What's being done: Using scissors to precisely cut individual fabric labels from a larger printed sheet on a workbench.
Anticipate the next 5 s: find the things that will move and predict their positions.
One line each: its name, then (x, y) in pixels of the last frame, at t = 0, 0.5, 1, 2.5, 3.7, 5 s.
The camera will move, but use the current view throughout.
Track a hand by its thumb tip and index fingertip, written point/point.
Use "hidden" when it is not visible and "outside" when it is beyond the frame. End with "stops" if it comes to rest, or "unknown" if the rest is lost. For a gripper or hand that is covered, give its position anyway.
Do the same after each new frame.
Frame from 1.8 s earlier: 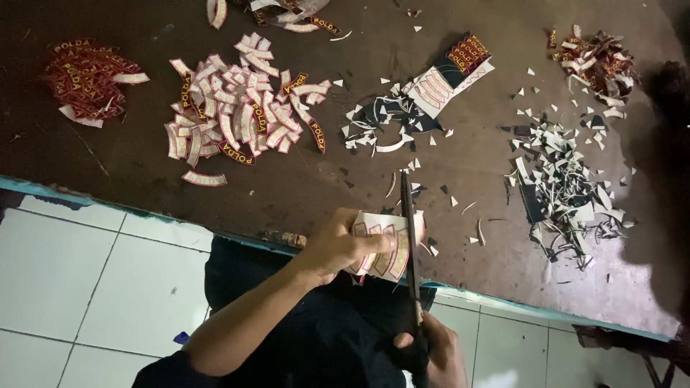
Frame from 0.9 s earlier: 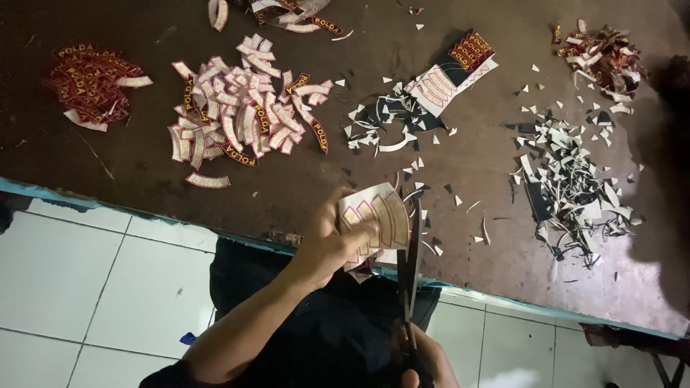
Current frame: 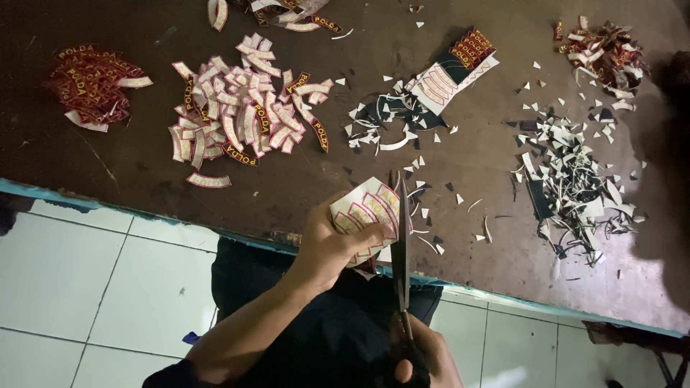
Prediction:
white fabric sheet of curved labels: (367, 218) (364, 215) (364, 214) (376, 230) (381, 246) (378, 249)
left hand: (391, 233)/(381, 213) (388, 226)/(379, 205) (387, 226)/(377, 205) (394, 240)/(392, 229) (392, 248)/(388, 252) (390, 244)/(385, 248)
right hand: (402, 358)/(394, 352) (397, 353)/(397, 350) (398, 351)/(397, 347) (415, 356)/(406, 351) (421, 356)/(393, 343) (413, 343)/(408, 342)

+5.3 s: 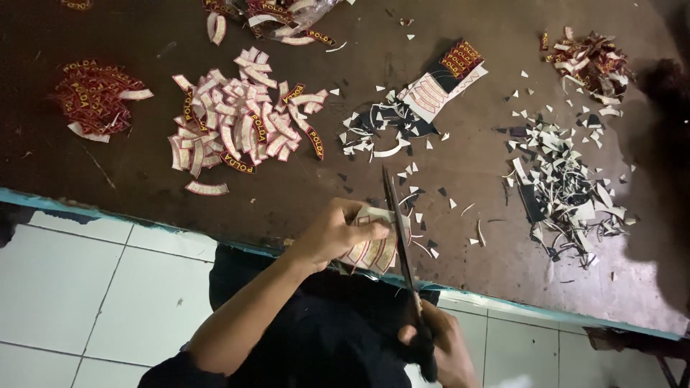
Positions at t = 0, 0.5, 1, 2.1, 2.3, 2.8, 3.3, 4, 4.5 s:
large black-handled scissors: (410, 282) (411, 268) (403, 278) (403, 288) stops
white fabric sheet of curved labels: (372, 239) (371, 229) (369, 230) (362, 211) (358, 207) (363, 218) stops
left hand: (387, 234)/(387, 235) (374, 223)/(374, 217) (382, 221)/(372, 228) (374, 221)/(350, 195) (376, 217)/(351, 189) (380, 233)/(375, 220) stops
right hand: (402, 325)/(409, 334) (397, 297)/(404, 310) (418, 331)/(400, 323) (415, 344)/(395, 338) (413, 343)/(393, 338) (411, 344)/(396, 337) (413, 343)/(403, 341) (409, 342)/(400, 339) (399, 335)/(402, 344)

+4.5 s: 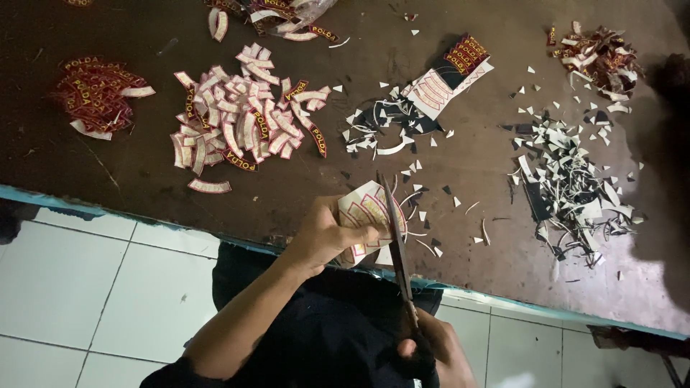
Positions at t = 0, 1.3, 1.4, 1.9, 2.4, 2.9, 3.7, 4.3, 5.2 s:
large black-handled scissors: (405, 291) (408, 294) (408, 294) (410, 289) (408, 287) (409, 285) (418, 275) (405, 291) (406, 292)
white fabric sheet of curved labels: (367, 222) (370, 238) (369, 238) (372, 242) (370, 240) (370, 237) (367, 214) stops
left hand: (378, 234)/(382, 222) (379, 242)/(375, 245) (377, 242)/(377, 240) (379, 237)/(382, 240) (381, 235)/(368, 241) (381, 232)/(374, 234) (378, 213)/(371, 205) (375, 223)/(362, 224) (373, 220)/(370, 216)
right hand: (402, 336)/(405, 344) (414, 346)/(407, 345) (415, 346)/(408, 346) (421, 342)/(406, 340) (417, 339)/(410, 339) (404, 328)/(410, 335) (418, 324)/(408, 323) (418, 351)/(402, 341) (410, 338)/(402, 340)

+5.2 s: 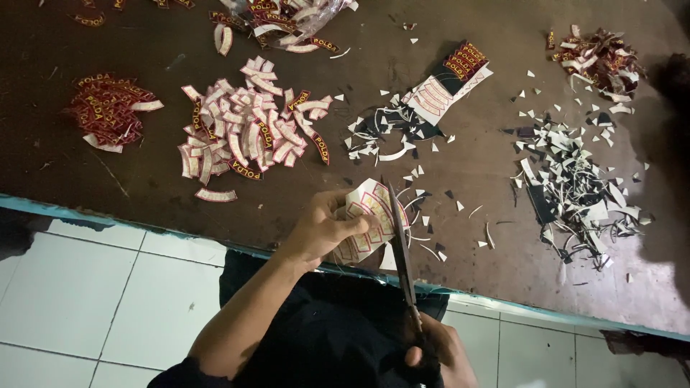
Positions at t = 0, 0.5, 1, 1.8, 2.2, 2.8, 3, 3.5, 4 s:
white fabric sheet of curved labels: (367, 221) (363, 221) (374, 236) (368, 237) (369, 243) stops
left hand: (374, 225)/(371, 220) (370, 226)/(369, 219) (385, 244)/(380, 238) (380, 242)/(376, 233) (377, 241)/(378, 239) (382, 241)/(386, 239) (378, 242)/(384, 230) (387, 240)/(392, 236) (384, 239)/(370, 244)
right hand: (413, 342)/(406, 344) (404, 341)/(415, 351) (422, 353)/(408, 344) (408, 344)/(413, 349) (412, 344)/(404, 346) (416, 348)/(407, 344) (414, 343)/(402, 341) (419, 346)/(404, 337) (413, 339)/(413, 340)

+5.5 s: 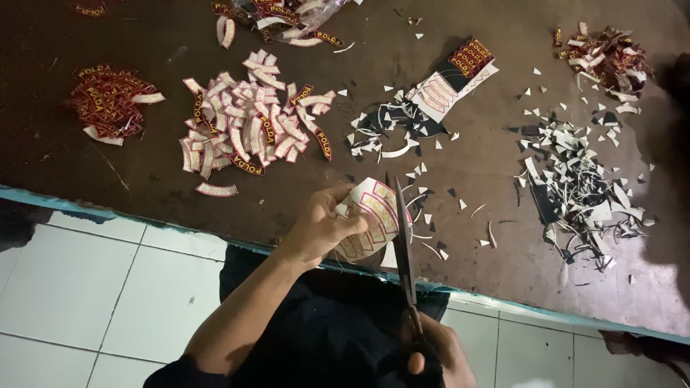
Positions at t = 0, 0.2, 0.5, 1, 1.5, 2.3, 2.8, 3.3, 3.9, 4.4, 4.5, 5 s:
white fabric sheet of curved labels: (367, 220) (366, 220) (366, 220) (364, 221) (373, 232) (367, 233) (373, 240) (371, 241) (374, 251) stops
left hand: (370, 223)/(375, 209) (373, 223)/(371, 215) (372, 222)/(370, 213) (369, 225)/(366, 213) (384, 238)/(387, 224) (375, 237)/(380, 223) (384, 239)/(387, 235) (381, 236)/(383, 235) (386, 241)/(392, 240) stops
right hand: (420, 353)/(410, 348) (420, 350)/(411, 349) (415, 345)/(411, 348) (406, 339)/(406, 349) (422, 353)/(411, 344) (409, 343)/(404, 347) (421, 352)/(411, 343) (410, 342)/(401, 343) (417, 355)/(406, 338) stops

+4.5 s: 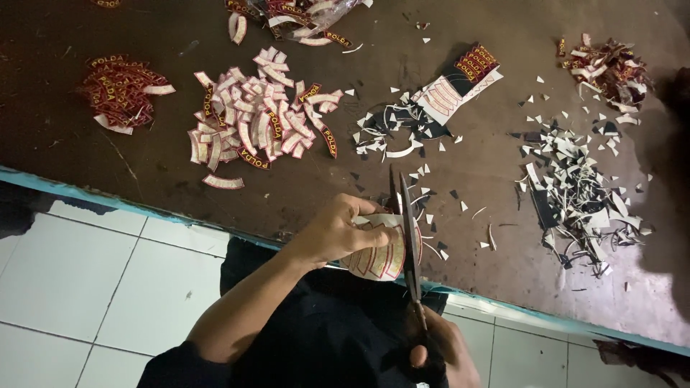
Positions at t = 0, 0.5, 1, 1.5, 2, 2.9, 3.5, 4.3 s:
large black-handled scissors: (414, 289) (417, 293) (415, 289) (415, 287) (417, 274) (409, 292) stops
white fabric sheet of curved labels: (378, 246) (377, 246) (379, 245) (377, 245) (373, 227) (369, 213) (364, 216) (360, 215)
left hand: (394, 238)/(397, 236) (390, 236)/(398, 234) (394, 233)/(396, 234) (389, 234)/(395, 231) (394, 214)/(393, 217) (380, 215)/(371, 184) (378, 218)/(371, 198) (371, 211)/(372, 170)
right hand: (426, 345)/(406, 336) (421, 345)/(410, 343) (404, 338)/(414, 336) (422, 342)/(409, 338) (407, 309)/(415, 320) (417, 344)/(399, 346) (414, 346)/(406, 346) (409, 340)/(413, 350)

